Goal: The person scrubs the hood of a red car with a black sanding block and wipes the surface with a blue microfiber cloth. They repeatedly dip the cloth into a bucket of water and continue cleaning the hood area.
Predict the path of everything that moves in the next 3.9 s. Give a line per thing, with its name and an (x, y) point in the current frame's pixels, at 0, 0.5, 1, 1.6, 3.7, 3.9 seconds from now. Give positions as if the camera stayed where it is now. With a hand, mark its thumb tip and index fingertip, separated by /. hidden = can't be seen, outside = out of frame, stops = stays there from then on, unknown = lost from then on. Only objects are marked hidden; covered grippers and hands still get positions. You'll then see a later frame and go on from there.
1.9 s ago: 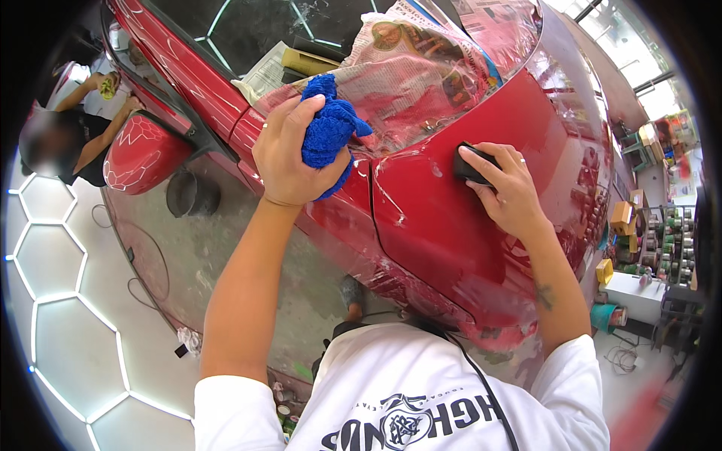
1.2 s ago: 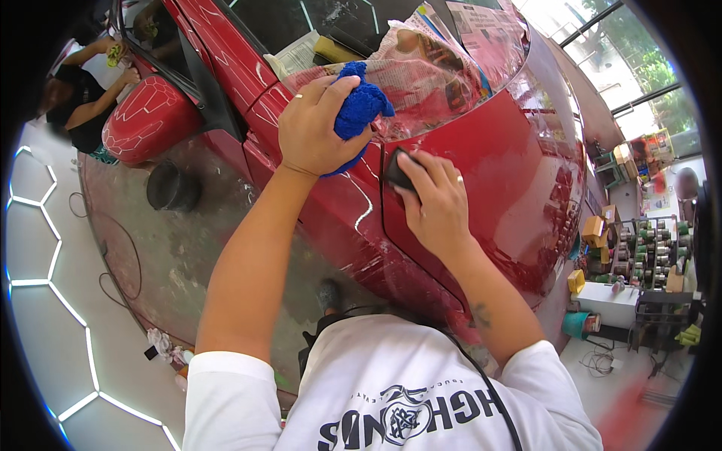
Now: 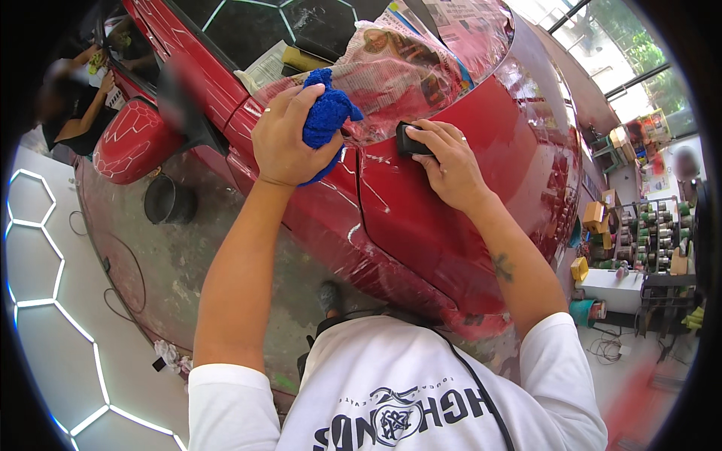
black sanding block: (414, 139) (406, 148) (387, 154) (406, 150) (381, 169) (395, 199)
right hand: (418, 157)/(408, 130) (418, 159)/(399, 138) (405, 164)/(381, 145) (420, 159)/(400, 138) (397, 193)/(388, 165) (398, 212)/(392, 185)

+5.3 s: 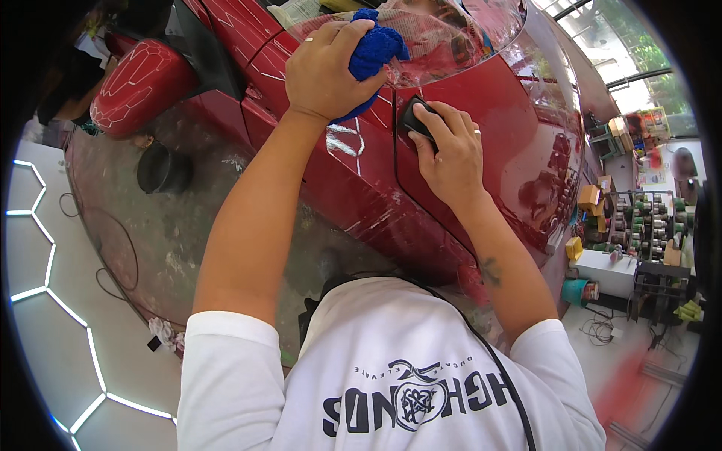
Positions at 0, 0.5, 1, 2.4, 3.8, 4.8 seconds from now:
black sanding block: (420, 117) (423, 137) (422, 152) (423, 161) (441, 114) (426, 105)
right hand: (418, 144)/(419, 115) (421, 153)/(419, 125) (420, 165)/(415, 136) (437, 170)/(414, 144) (435, 129)/(435, 95) (426, 128)/(423, 92)

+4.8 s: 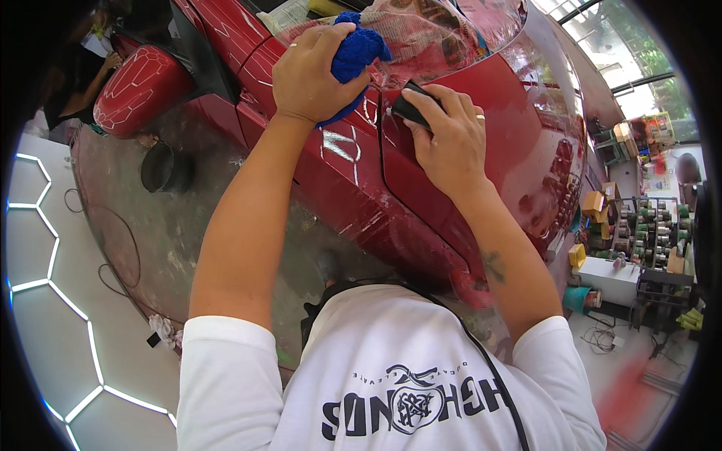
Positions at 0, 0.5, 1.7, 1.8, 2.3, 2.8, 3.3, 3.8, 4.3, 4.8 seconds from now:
blue microfiber cloth: (357, 58) (352, 57) (351, 60) (347, 62) (390, 130) (491, 76) (478, 116) (520, 195) (464, 148) (513, 220)
black sanding block: (414, 105) (390, 196) (422, 93) (406, 127) (519, 223) (527, 297) (492, 347) (469, 356) (468, 387) (507, 377)
left hand: (361, 65)/(356, 24) (362, 67)/(354, 24) (357, 69)/(350, 27) (353, 69)/(348, 29) (394, 140)/(401, 112) (504, 86)/(502, 71) (478, 132)/(488, 96) (517, 211)/(532, 179) (465, 169)/(448, 123) (515, 234)/(507, 225)
right hand: (415, 128)/(411, 92) (397, 210)/(394, 136) (416, 115)/(423, 88) (410, 134)/(416, 107) (508, 228)/(527, 212) (519, 299)/(533, 291) (488, 345)/(494, 344) (470, 356)/(474, 353) (469, 380)/(471, 379) (509, 372)/(508, 371)

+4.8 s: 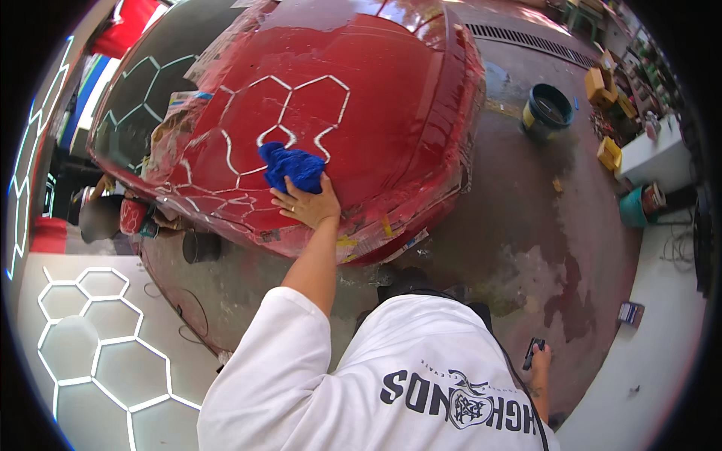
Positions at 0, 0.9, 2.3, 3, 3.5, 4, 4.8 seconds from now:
blue microfiber cloth: (291, 168) (237, 176) (278, 97) (303, 120) (299, 126) (346, 122) (441, 43)
black sanding block: (534, 353) hidden (489, 365) (542, 333) (573, 294) (600, 251) (597, 174)
left hand: (324, 174)/(283, 176) (234, 186)/(214, 192) (297, 109)/(261, 90) (323, 153)/(279, 131) (323, 158)/(272, 138) (382, 140)/(353, 127) (457, 57)/(456, 45)
right hand: (533, 346)/(535, 344) (515, 297)/(518, 294) (486, 355)/(492, 353) (537, 326)/(549, 322) (532, 322)/(537, 320) (597, 243)/(600, 241) (593, 170)/(592, 169)

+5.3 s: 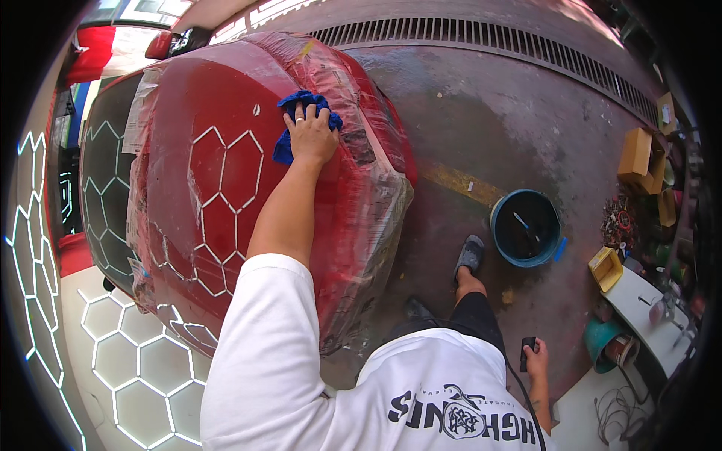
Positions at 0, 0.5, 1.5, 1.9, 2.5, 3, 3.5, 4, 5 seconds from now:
blue microfiber cloth: (305, 122) (257, 188) (526, 234) (513, 234) (441, 159) (252, 116) (285, 149) (233, 131) (235, 128)
black sanding block: (528, 353) (537, 328) hidden hidden (528, 243) (391, 175) (415, 149) (333, 146) (321, 155)
left hand: (337, 134)/(329, 119) (273, 193)/(261, 191) (518, 242)/(525, 226) (507, 238)/(515, 226) (445, 152)/(435, 145) (269, 135)/(240, 103) (296, 163)/(280, 141) (248, 144)/(225, 126) (251, 141)/(228, 124)
right hand: (525, 348)/(533, 338) (536, 321)/(548, 314) (529, 241)/(529, 244) (534, 233)/(539, 236) (523, 246)/(526, 236) (395, 169)/(402, 156) (416, 148)/(415, 156) (343, 159)/(341, 144) (319, 171)/(319, 140)

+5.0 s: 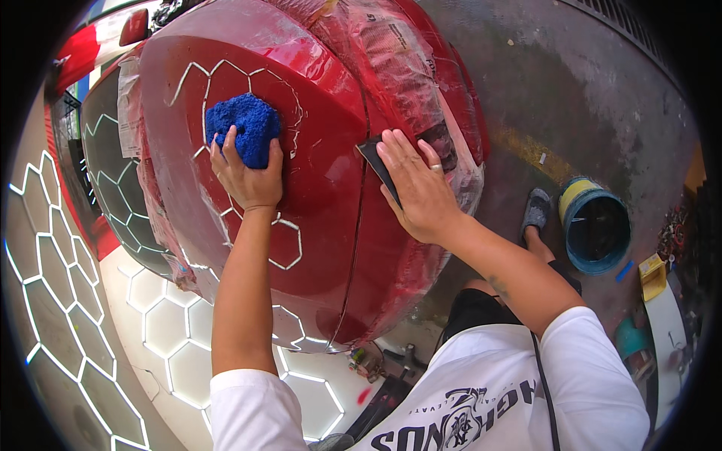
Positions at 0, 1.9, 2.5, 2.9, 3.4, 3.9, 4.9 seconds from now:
blue microfiber cloth: (244, 129) (244, 126) (245, 127) (244, 127) (242, 130) (243, 126) (308, 202)
black sanding block: (382, 165) (363, 146) (371, 147) (361, 120) (461, 103) (507, 175) (379, 161)
left hand: (272, 142)/(232, 127) (275, 140)/(233, 125) (274, 139)/(233, 125) (274, 139)/(233, 125) (272, 143)/(231, 128) (273, 134)/(228, 117) (330, 225)/(309, 199)
right hand: (382, 186)/(379, 143) (370, 169)/(368, 118) (382, 173)/(372, 122) (389, 157)/(368, 109) (459, 119)/(452, 85) (506, 172)/(511, 168) (384, 184)/(382, 138)

